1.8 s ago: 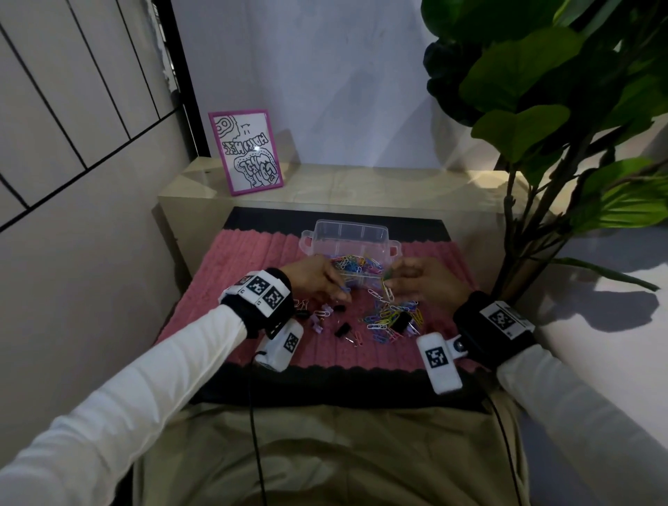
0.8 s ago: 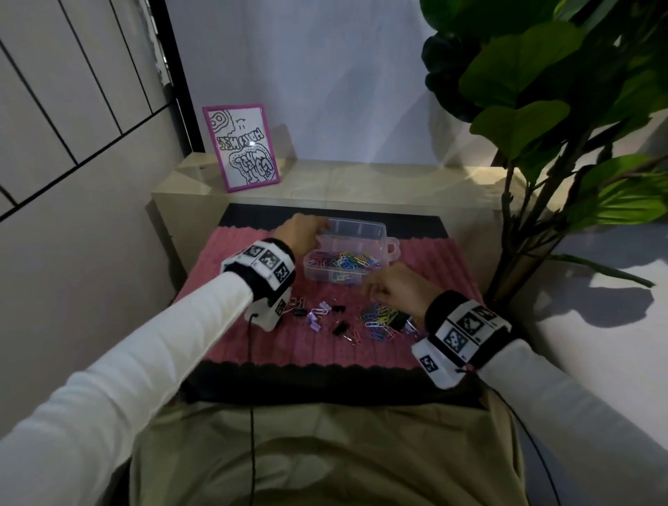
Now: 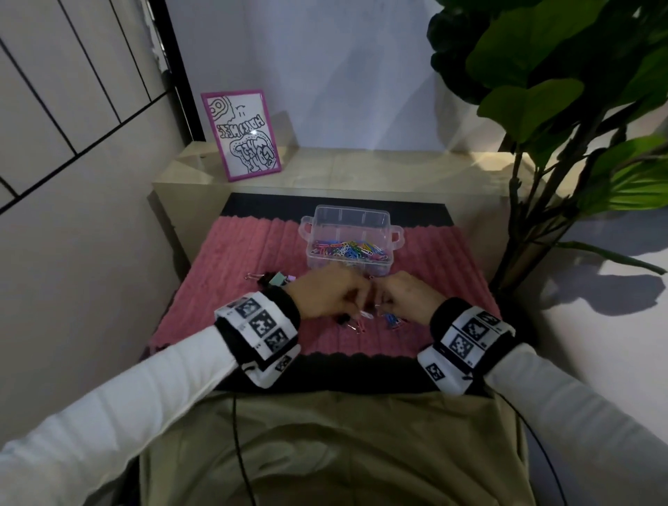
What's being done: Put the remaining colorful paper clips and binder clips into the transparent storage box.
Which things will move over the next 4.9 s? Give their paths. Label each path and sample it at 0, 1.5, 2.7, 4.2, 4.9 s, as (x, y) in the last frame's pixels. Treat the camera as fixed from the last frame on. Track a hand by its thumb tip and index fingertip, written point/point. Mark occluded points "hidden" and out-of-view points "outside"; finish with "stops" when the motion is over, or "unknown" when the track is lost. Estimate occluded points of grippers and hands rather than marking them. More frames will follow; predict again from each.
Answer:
white paper clip: (366, 314) (335, 227) hidden hidden hidden
left hand: (356, 315)/(353, 307) (328, 236)/(325, 230) (318, 318)/(330, 304) (329, 222)/(334, 217) (370, 337)/(377, 291)
right hand: (380, 309)/(369, 298) (379, 322)/(379, 316) (380, 262)/(369, 266) (377, 229)/(376, 223) (395, 272)/(391, 272)

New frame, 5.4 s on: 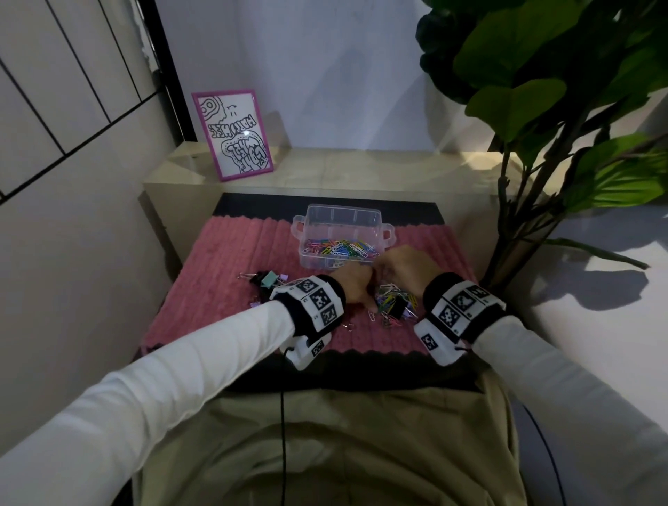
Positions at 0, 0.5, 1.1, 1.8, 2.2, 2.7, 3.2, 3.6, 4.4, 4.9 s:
white paper clip: hidden (407, 271) (360, 227) hidden hidden hidden hidden hidden hidden hidden
white paper clip: (372, 316) (345, 289) (314, 259) (333, 241) hidden hidden hidden hidden hidden hidden
yellow paper clip: hidden hidden hidden hidden hidden (397, 260) (384, 270) (394, 266) hidden hidden
pink paper clip: hidden hidden hidden hidden hidden hidden hidden (345, 278) (222, 285) (261, 285)
left hand: (379, 311)/(370, 287) (372, 302)/(372, 291) (315, 267)/(323, 266) (329, 238)/(329, 235) (322, 240)/(336, 236) (390, 328)/(378, 291) (392, 318)/(400, 314) (339, 288)/(348, 285) (215, 295)/(226, 288) (262, 294)/(270, 291)
right hand: (386, 275)/(379, 277) (403, 261)/(399, 254) (362, 223)/(356, 220) (377, 283)/(374, 282) (374, 290)/(370, 287) (392, 261)/(392, 253) (386, 262)/(387, 258) (392, 259)/(391, 255) (380, 273)/(377, 270) (374, 286)/(371, 285)

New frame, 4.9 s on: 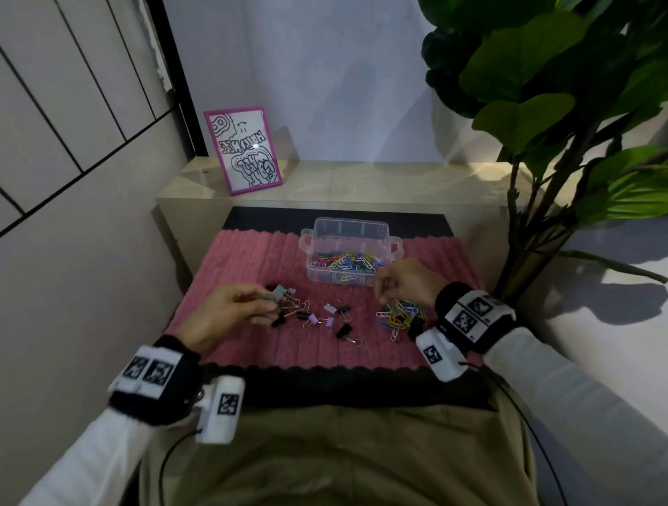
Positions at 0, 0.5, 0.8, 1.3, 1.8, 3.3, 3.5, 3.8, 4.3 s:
white paper clip: hidden (396, 283) (395, 287) (367, 252) hidden hidden hidden hidden hidden
left hand: (270, 308)/(278, 305) (343, 247)/(351, 241) (338, 260)/(346, 257) (371, 307)/(382, 295) (377, 320)/(382, 316) (365, 317)/(369, 314) (380, 321)/(369, 298) (396, 316)/(387, 300) (380, 312)/(379, 313)
right hand: (382, 300)/(380, 299) (387, 275)/(388, 269) (388, 280)/(392, 274) (372, 240)/(373, 241) (400, 271)/(402, 273) (387, 244)/(388, 240) (375, 237)/(374, 236) (404, 248)/(393, 248) (393, 335)/(391, 318)

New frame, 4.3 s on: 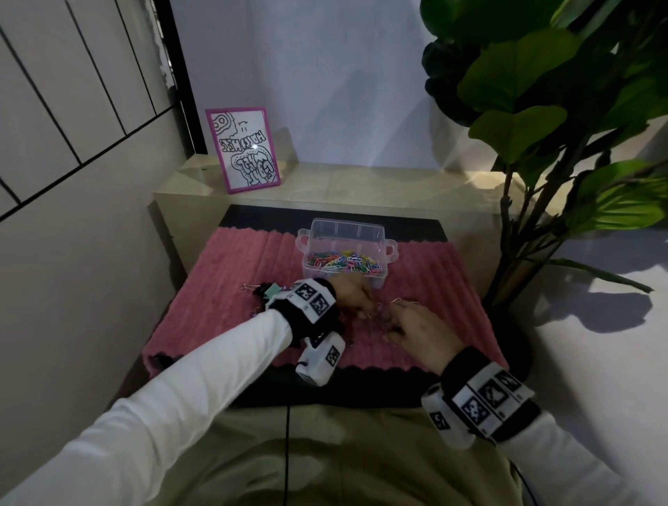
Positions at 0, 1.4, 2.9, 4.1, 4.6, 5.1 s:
left hand: (374, 312)/(372, 314) (387, 300)/(397, 294) (324, 253)/(328, 255) (387, 323)/(384, 314) (391, 341)/(385, 323) (325, 299)/(334, 291)
right hand: (386, 336)/(383, 319) (406, 316)/(406, 310) (380, 314)/(387, 302) (394, 271)/(393, 262) (383, 278)/(380, 267) (384, 253)/(383, 246)

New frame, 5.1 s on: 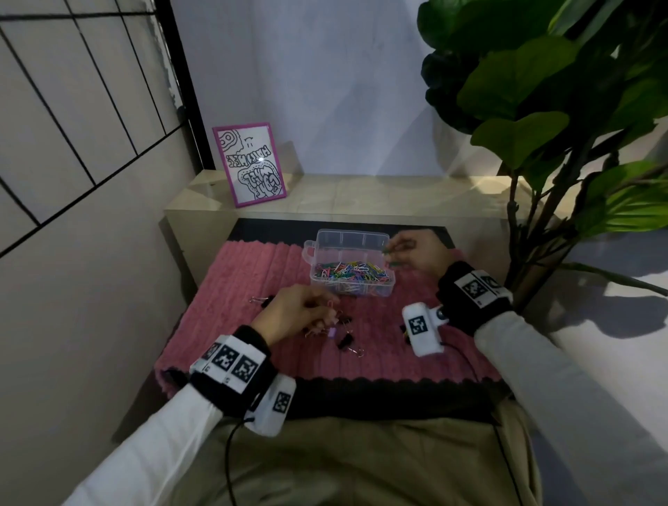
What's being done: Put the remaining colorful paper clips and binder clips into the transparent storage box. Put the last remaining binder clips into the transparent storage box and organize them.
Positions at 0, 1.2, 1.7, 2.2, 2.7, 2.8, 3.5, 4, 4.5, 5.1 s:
pale pink paper clip: hidden (411, 311) (408, 314) (403, 296) (375, 250) hidden hidden hidden hidden hidden
white paper clip: hidden hidden hidden hidden hidden hidden hidden (422, 313) (415, 276) hidden
yellow paper clip: hidden hidden hidden hidden hidden hidden hidden (370, 312) (359, 332) (359, 332)
left hand: (332, 310)/(341, 302) (318, 305)/(318, 311) (331, 259)/(340, 251) (341, 264)/(348, 259) (346, 298)/(357, 298) (357, 306)/(368, 307) (401, 334)/(412, 317) (370, 322)/(376, 303) (344, 298)/(362, 298) (349, 312)/(356, 309)
right hand: (391, 263)/(389, 256) (413, 313)/(409, 318) (411, 315)/(404, 319) (403, 302)/(398, 301) (382, 252)/(378, 251) (380, 255)/(370, 253) (432, 320)/(422, 313) (427, 312)/(423, 306) (403, 275)/(405, 269) (399, 271)/(387, 272)

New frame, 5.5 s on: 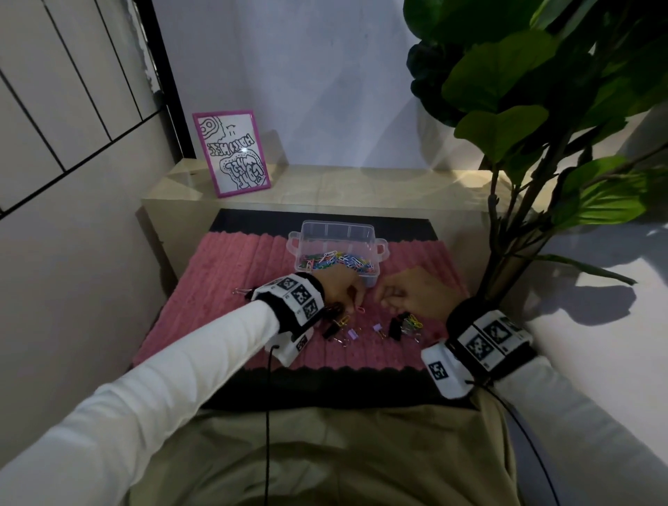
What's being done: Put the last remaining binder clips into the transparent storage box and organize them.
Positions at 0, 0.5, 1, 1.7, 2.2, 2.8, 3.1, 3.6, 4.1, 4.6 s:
pink paper clip: (360, 310) (326, 254) hidden hidden hidden hidden hidden hidden hidden hidden
yellow paper clip: (343, 321) (343, 321) (343, 321) (327, 302) (314, 287) (301, 293) hidden hidden hidden hidden
yellow paper clip: (414, 321) (414, 321) (412, 321) (400, 290) (391, 267) hidden hidden hidden hidden hidden
black binder clip: (396, 329) (396, 329) (396, 329) (396, 329) (396, 329) (396, 329) (396, 329) (392, 325) (416, 295) (392, 313)
pink paper clip: hidden hidden hidden hidden hidden hidden hidden hidden (345, 297) (285, 284)
left hand: (351, 310)/(357, 306) (321, 252)/(323, 249) (320, 240)/(322, 238) (348, 331)/(356, 319) (329, 283)/(334, 276) (314, 290)/(318, 280) (334, 252)/(335, 247) (334, 298)/(344, 303) (340, 298)/(342, 297) (290, 272)/(294, 275)
right hand: (389, 301)/(380, 302) (419, 326)/(416, 322) (407, 339)/(412, 324) (424, 310)/(422, 309) (388, 268)/(380, 269) (382, 253)/(375, 247) (418, 317)/(408, 317) (397, 338)/(400, 321) (420, 309)/(419, 284) (417, 295)/(418, 288)

